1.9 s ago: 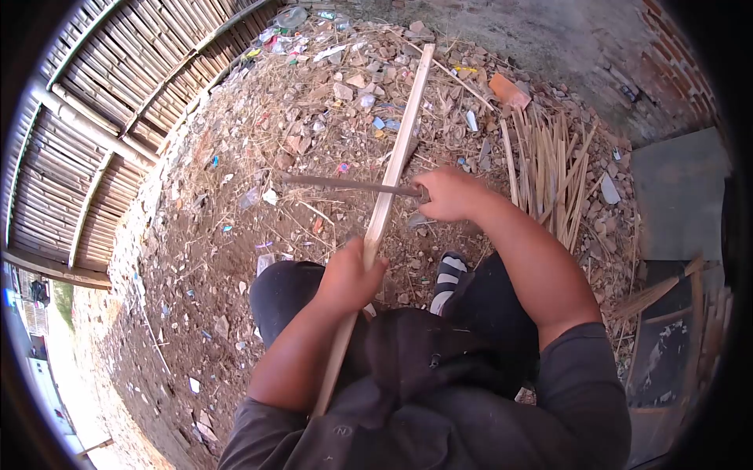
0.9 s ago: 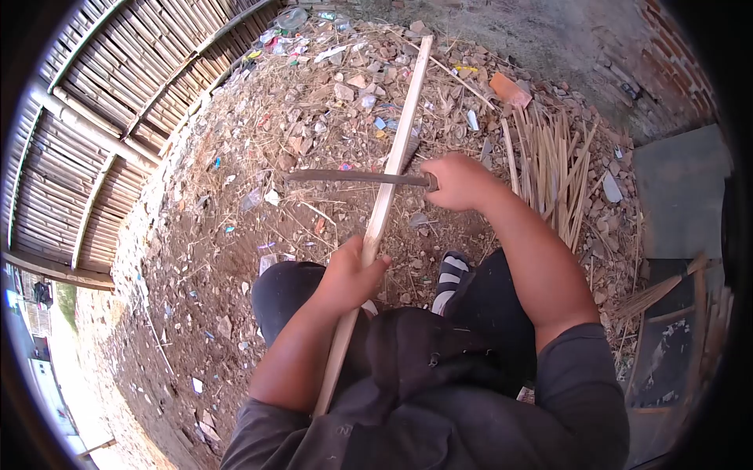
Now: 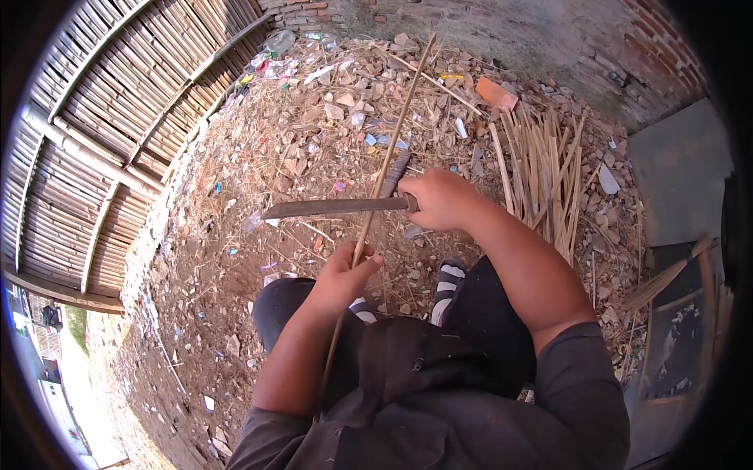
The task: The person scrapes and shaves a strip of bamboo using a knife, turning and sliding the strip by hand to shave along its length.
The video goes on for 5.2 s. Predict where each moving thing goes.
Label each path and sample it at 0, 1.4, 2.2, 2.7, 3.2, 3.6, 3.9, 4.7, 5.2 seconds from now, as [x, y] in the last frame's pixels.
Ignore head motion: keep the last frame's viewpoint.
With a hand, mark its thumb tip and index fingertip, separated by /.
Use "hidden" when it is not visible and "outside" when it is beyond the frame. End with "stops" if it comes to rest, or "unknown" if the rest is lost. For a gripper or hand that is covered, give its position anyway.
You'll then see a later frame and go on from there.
long bamboo strip: [367, 223] [363, 235] [354, 209] [370, 171] [379, 162] [378, 157] [382, 151] [387, 145] [388, 144]
long knife with wooden handle: [346, 206] [341, 227] [344, 182] [352, 194] [345, 177] [350, 157] [367, 126] [372, 118] [349, 165]
left hand: [381, 261]/[374, 257] [381, 279]/[368, 265] [349, 250]/[336, 245] [355, 243]/[356, 247] [363, 254]/[347, 249] [355, 254]/[342, 248] [354, 257]/[342, 249] [356, 260]/[348, 250] [357, 259]/[350, 248]
right hand: [411, 214]/[415, 201] [403, 225]/[399, 209] [413, 205]/[414, 187] [419, 210]/[423, 196] [408, 202]/[411, 190] [415, 188]/[417, 175] [419, 171]/[424, 160] [424, 170]/[428, 158] [423, 182]/[421, 162]

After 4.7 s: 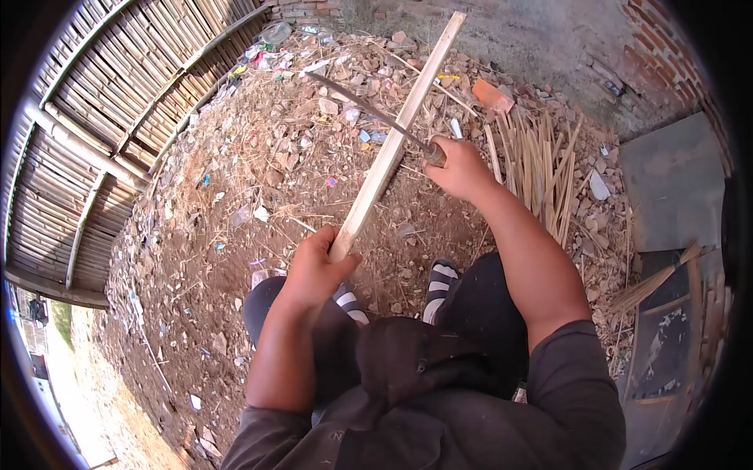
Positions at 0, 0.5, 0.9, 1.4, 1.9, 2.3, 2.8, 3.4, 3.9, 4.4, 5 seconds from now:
long bamboo strip: [393, 141] [393, 140] [401, 140] [408, 145] [399, 161] [397, 164] [398, 166] [395, 170] [401, 173] [398, 165] [400, 166]
long knife with wooden handle: [376, 113] [350, 160] [348, 186] [426, 91] [406, 109] [407, 108] [368, 162] [381, 132] [395, 121] [382, 123] [403, 102]
left hand: [357, 258]/[348, 248] [358, 258]/[350, 246] [361, 261]/[353, 247] [364, 263]/[357, 251] [350, 296]/[347, 277] [347, 295]/[341, 280] stops
right hand: [428, 168]/[431, 156] [426, 181]/[425, 160] [424, 194]/[424, 175] [449, 143]/[453, 133] [456, 162]/[457, 148] [449, 161]/[453, 145] [440, 177]/[440, 165] [441, 172]/[441, 157] [448, 168]/[446, 157] [445, 165]/[445, 156] [445, 157]/[446, 145]

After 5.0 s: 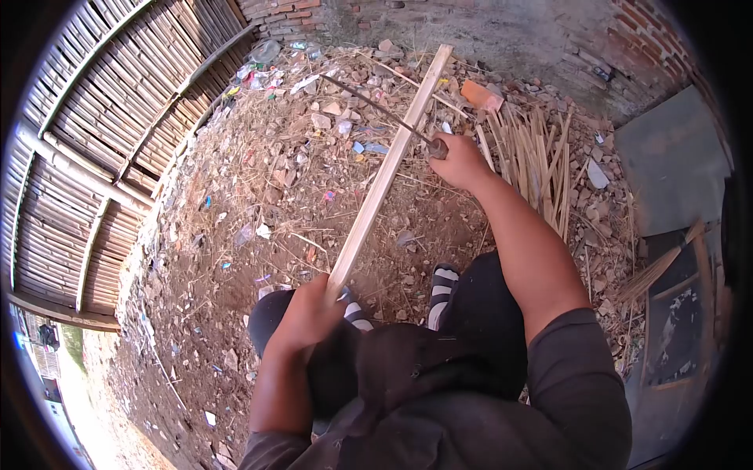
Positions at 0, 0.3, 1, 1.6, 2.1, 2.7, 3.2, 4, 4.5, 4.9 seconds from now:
long knife with wooden handle: [385, 112] [362, 175] [363, 182] [389, 117] [380, 129] [367, 163] [389, 130] [398, 109] [399, 115] [475, 75]
left hand: [342, 304]/[336, 292] [344, 307]/[338, 292] [345, 306]/[342, 291] [343, 310]/[343, 294] [346, 304]/[335, 297] [344, 306]/[335, 295] [344, 304]/[334, 295] [342, 307]/[333, 293] [346, 308]/[339, 294] [336, 320]/[327, 308]
right hand: [431, 162]/[431, 150] [434, 173]/[430, 160] [437, 174]/[431, 161] [438, 159]/[440, 149] [436, 171]/[437, 161] [434, 171]/[433, 160] [448, 166]/[447, 155] [445, 155]/[447, 146] [450, 158]/[450, 146] [462, 137]/[465, 135]

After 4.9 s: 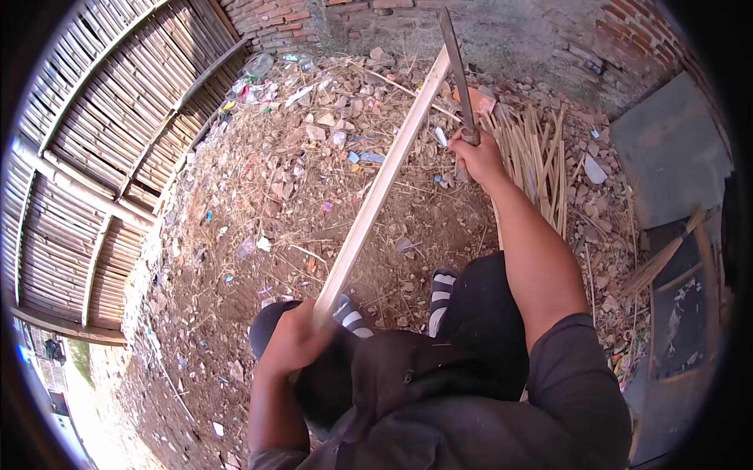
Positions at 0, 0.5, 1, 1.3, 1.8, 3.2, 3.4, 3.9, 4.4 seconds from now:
long bamboo strip: [381, 187] [403, 200] [383, 208] [338, 212] [356, 227] [351, 235] [339, 235] [348, 239] [347, 237]
long knife with wooden handle: [460, 80] [495, 73] [434, 71] [358, 169] [330, 213] [323, 224] [327, 178] [321, 215] [341, 166]
left hand: [331, 329]/[323, 318] [335, 344]/[325, 331] [364, 302]/[364, 291] [349, 285]/[341, 280] [362, 290]/[345, 291] [355, 300]/[343, 292] stops
right hand: [450, 143]/[453, 141] [455, 129]/[454, 124] [433, 161]/[428, 151] [423, 192]/[426, 178] [398, 220]/[402, 206] [389, 219]/[389, 208] [390, 206]/[391, 200] [391, 215]/[388, 206] [400, 195]/[401, 187]

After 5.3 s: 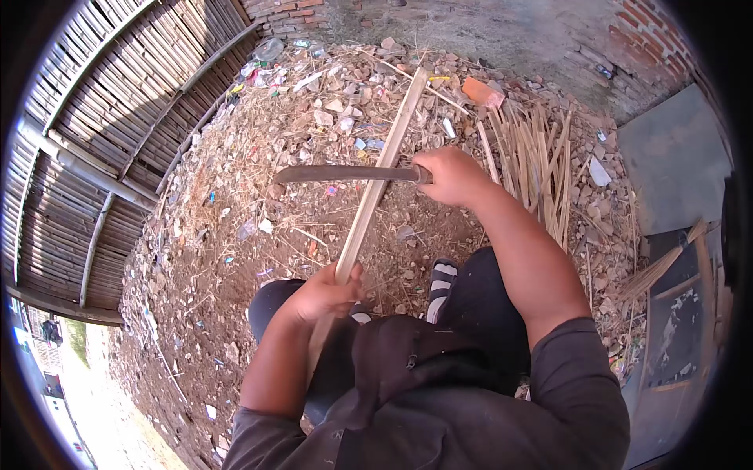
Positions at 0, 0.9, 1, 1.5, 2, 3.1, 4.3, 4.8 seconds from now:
long bamboo strip: [364, 217] [340, 224] [340, 222] [346, 224] [353, 231] [357, 224] [354, 246] [352, 253]
long knife with wooden handle: [355, 173] [327, 170] [326, 168] [326, 207] [364, 115] [427, 78] [339, 207] [338, 188]
left hand: [362, 296]/[355, 276] [350, 291]/[341, 272] [349, 286]/[342, 271] [351, 295]/[345, 273] [360, 302]/[350, 279] [359, 286]/[353, 284] [373, 278]/[362, 270] [363, 281]/[349, 276]
right hand: [425, 184]/[424, 174] [395, 191]/[392, 175] [395, 185]/[396, 175] [396, 188]/[391, 174] [410, 164]/[413, 155] [436, 135]/[440, 142] [406, 207]/[405, 192] [398, 203]/[402, 193]

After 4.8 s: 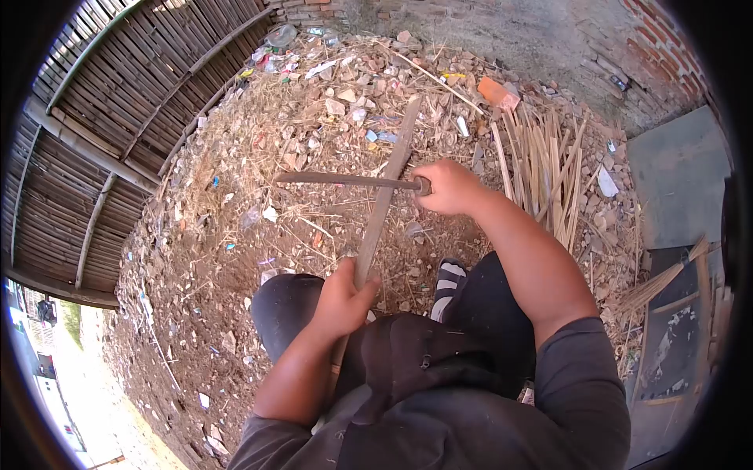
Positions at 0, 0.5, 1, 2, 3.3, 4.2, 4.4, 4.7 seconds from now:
long knife with wooden handle: [355, 180] [341, 213] [356, 148] [345, 178] [339, 211] [366, 140] [341, 197] [370, 129]
left hand: [377, 278]/[362, 273] [370, 280]/[357, 269] [374, 286]/[369, 277] [378, 296]/[365, 278] [379, 301]/[370, 283] [381, 312]/[370, 293] [379, 310]/[367, 293] [377, 291]/[367, 292]
right hand: [417, 200]/[422, 189] [411, 212]/[405, 202] [412, 193]/[413, 181] [400, 219]/[399, 203] [408, 213]/[409, 197] [417, 183]/[419, 172] [413, 200]/[413, 189] [411, 182]/[416, 176]

